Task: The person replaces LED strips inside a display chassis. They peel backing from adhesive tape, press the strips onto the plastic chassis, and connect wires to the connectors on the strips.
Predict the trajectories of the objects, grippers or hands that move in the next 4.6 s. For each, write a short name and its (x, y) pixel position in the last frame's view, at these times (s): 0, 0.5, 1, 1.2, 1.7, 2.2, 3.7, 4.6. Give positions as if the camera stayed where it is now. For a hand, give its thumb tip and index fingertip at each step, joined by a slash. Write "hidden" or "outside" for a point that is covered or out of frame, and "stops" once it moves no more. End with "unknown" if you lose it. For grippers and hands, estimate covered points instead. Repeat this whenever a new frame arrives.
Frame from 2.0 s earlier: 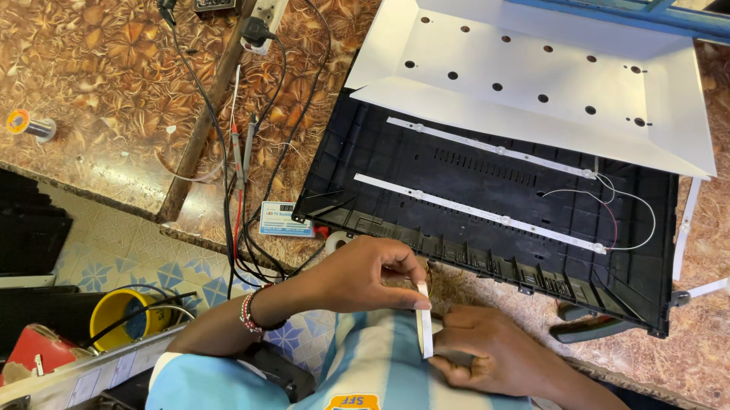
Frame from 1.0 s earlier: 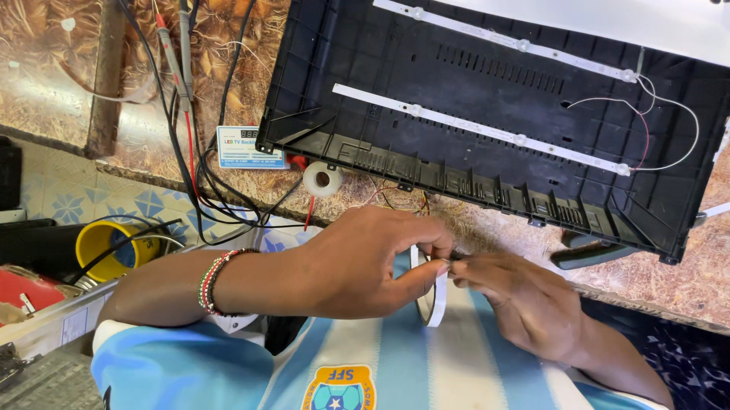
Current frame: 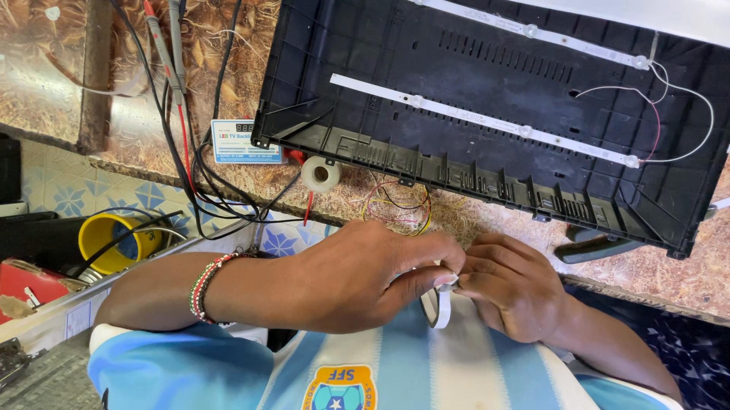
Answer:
white adhesive tape roll: (437, 301) (444, 291) (451, 247) (453, 234) (457, 208) stops
small piece of white tape: (448, 279) (463, 213) (521, 191) (542, 202) (718, 248) hidden hidden hidden
thin red and white LED wires: (659, 112) (659, 112) (659, 112) (659, 112) (659, 112) (674, 113) (680, 123) (670, 110)
left hand: (442, 276)/(445, 276) (445, 243)/(456, 209) (497, 232)/(509, 192) (523, 247)/(543, 204) (536, 219)/(553, 158) (640, 101)/(654, 82) (695, 104)/(674, 115) (687, 96)/(686, 103)
right hand: (471, 287)/(460, 287) (468, 327)/(460, 325) (461, 255)/(453, 243) (542, 233)/(544, 215) outside/(718, 252) (704, 129)/outside (727, 125)/outside (681, 120)/outside

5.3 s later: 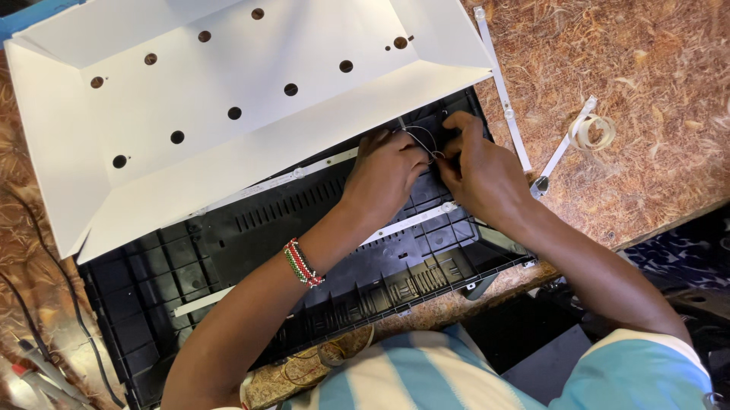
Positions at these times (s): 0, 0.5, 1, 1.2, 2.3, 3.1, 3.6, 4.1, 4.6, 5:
thin red and white LED wires: (435, 153) (434, 154) (433, 159) (435, 158) (438, 156) (438, 155) (451, 178) (447, 175) stops
left hand: (427, 166)/(427, 163) (432, 151)/(435, 153) (437, 157)/(433, 163) (436, 169)/(429, 170) (438, 163)/(437, 165) (443, 162)/(437, 162) (445, 168)/(441, 159) stops
right hand: (444, 164)/(450, 124) (444, 165)/(444, 121) (447, 162)/(439, 132) (446, 167)/(438, 135) (442, 165)/(450, 137) (447, 170)/(449, 137) (460, 173)/(450, 169) (453, 171)/(449, 156) stops

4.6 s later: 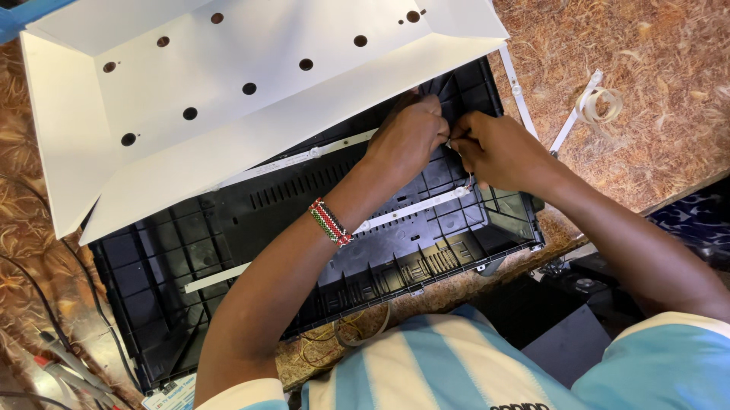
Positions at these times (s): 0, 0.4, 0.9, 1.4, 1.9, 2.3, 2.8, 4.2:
white perforated reflector sheet: (262, 75) (262, 75) (262, 75) (262, 75) (262, 75) (262, 75) (262, 75) (318, 178)
thin red and white LED wires: (454, 150) (452, 150) (449, 146) (449, 139) (447, 142) (446, 136) (452, 153) hidden
left hand: (451, 145)/(449, 138) (452, 144)/(450, 137) (454, 143)/(449, 137) (462, 135)/(459, 130) (459, 126)/(458, 121) (449, 130)/(450, 124) (432, 221)/(442, 192) (201, 368)/(200, 316)
right hand: (458, 149)/(456, 137) (458, 146)/(459, 137) (460, 145)/(462, 139) (457, 145)/(468, 135) (457, 147)/(455, 147) (455, 147)/(460, 154) (467, 154)/(463, 150) (503, 251)/(483, 233)

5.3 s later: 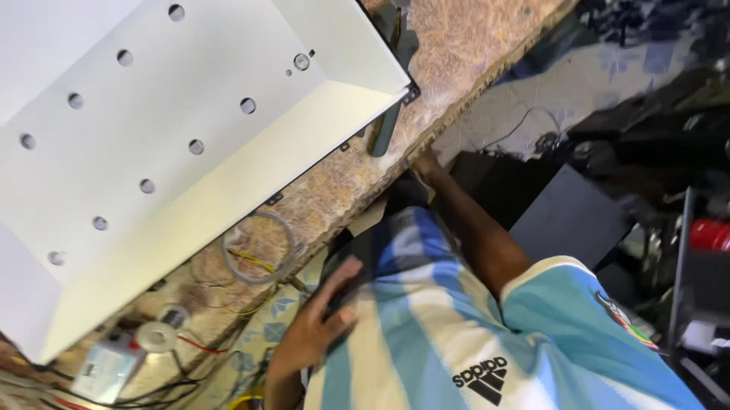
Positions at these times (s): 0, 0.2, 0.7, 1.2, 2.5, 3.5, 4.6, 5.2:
wooden drawer: hidden (422, 159) (410, 170) (427, 153) (417, 148) stops
small white blade wrapper: hidden hidden hidden hidden hidden (435, 180) (534, 91) (441, 52)
small razor blade: hidden hidden hidden hidden hidden hidden (423, 218) (490, 182)
left hand: (342, 309)/(345, 265) (341, 267)/(344, 240) (394, 257)/(394, 244) (381, 244)/(382, 231) (384, 250)/(383, 237) (449, 183)/(442, 175) (451, 190)/(447, 156) (489, 215)/(475, 178)
right hand: (410, 162)/(411, 164) (408, 178)/(408, 172) (421, 152)/(430, 158) (428, 135)/(436, 140) (410, 120)/(417, 114) (453, 171)/(453, 167) (585, 95)/(576, 101) (500, 164)/(496, 165)

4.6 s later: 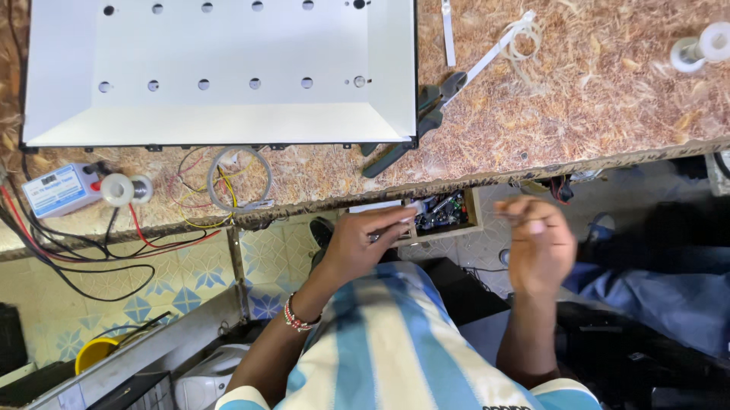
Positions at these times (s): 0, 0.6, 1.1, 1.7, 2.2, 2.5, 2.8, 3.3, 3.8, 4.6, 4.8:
white perforated reflector sheet: (228, 57) (228, 57) (228, 57) (228, 57) (228, 57) (225, 48) (236, 58) (211, 56) (181, 40) (205, 51) (210, 51)
black plastic display chassis: (222, 146) (222, 146) (222, 146) (222, 146) (222, 146) (229, 156) (265, 164) (255, 167) (249, 169) stops
small white blade wrapper: (508, 210) (455, 147) stops
small razor blade: (379, 235) (436, 235) (325, 243) (226, 246) (398, 96) hidden hidden hidden hidden (336, 36) (341, 29)
left hand: (409, 228)/(419, 202) (420, 249)/(427, 223) (313, 252)/(320, 243) (214, 250)/(222, 243) outside outside outside/(26, 136) (12, 138)/(31, 143) (7, 128)/outside (177, 162)/(173, 128) (169, 163)/(176, 130)
right hand: (530, 219)/(524, 223) (450, 229)/(449, 232) (333, 241)/(326, 241) (226, 246)/(226, 240) (383, 93)/(390, 76) (384, 54)/(410, 50) (410, 49)/(426, 45) (395, 49)/(409, 46) (380, 14)/(389, 4) (339, 63)/(335, 55) (344, 59)/(347, 54)

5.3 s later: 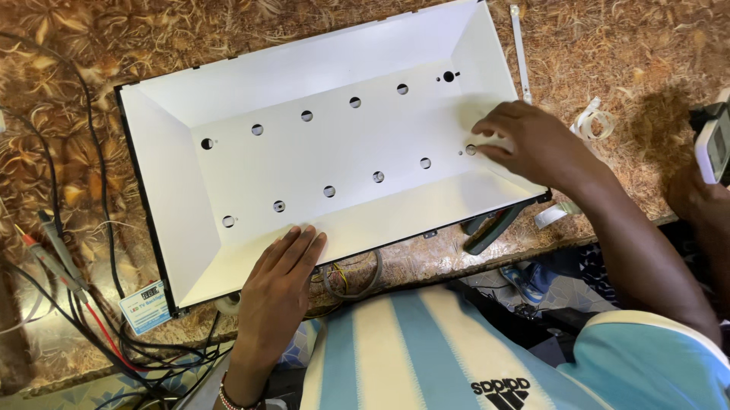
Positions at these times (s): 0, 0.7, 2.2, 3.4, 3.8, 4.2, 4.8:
left hand: (301, 267)/(322, 236) (475, 187)/(472, 130) (433, 111)/(410, 45) (437, 143)/(446, 106) (417, 161)/(426, 124) (384, 186)/(387, 161) (384, 193)/(383, 165)
right hand: (483, 144)/(483, 131) (560, 145)/(533, 141) (517, 155)/(517, 140) (513, 153)/(513, 137) (516, 157)/(513, 138) (539, 136)/(535, 124) (387, 168)/(370, 168)

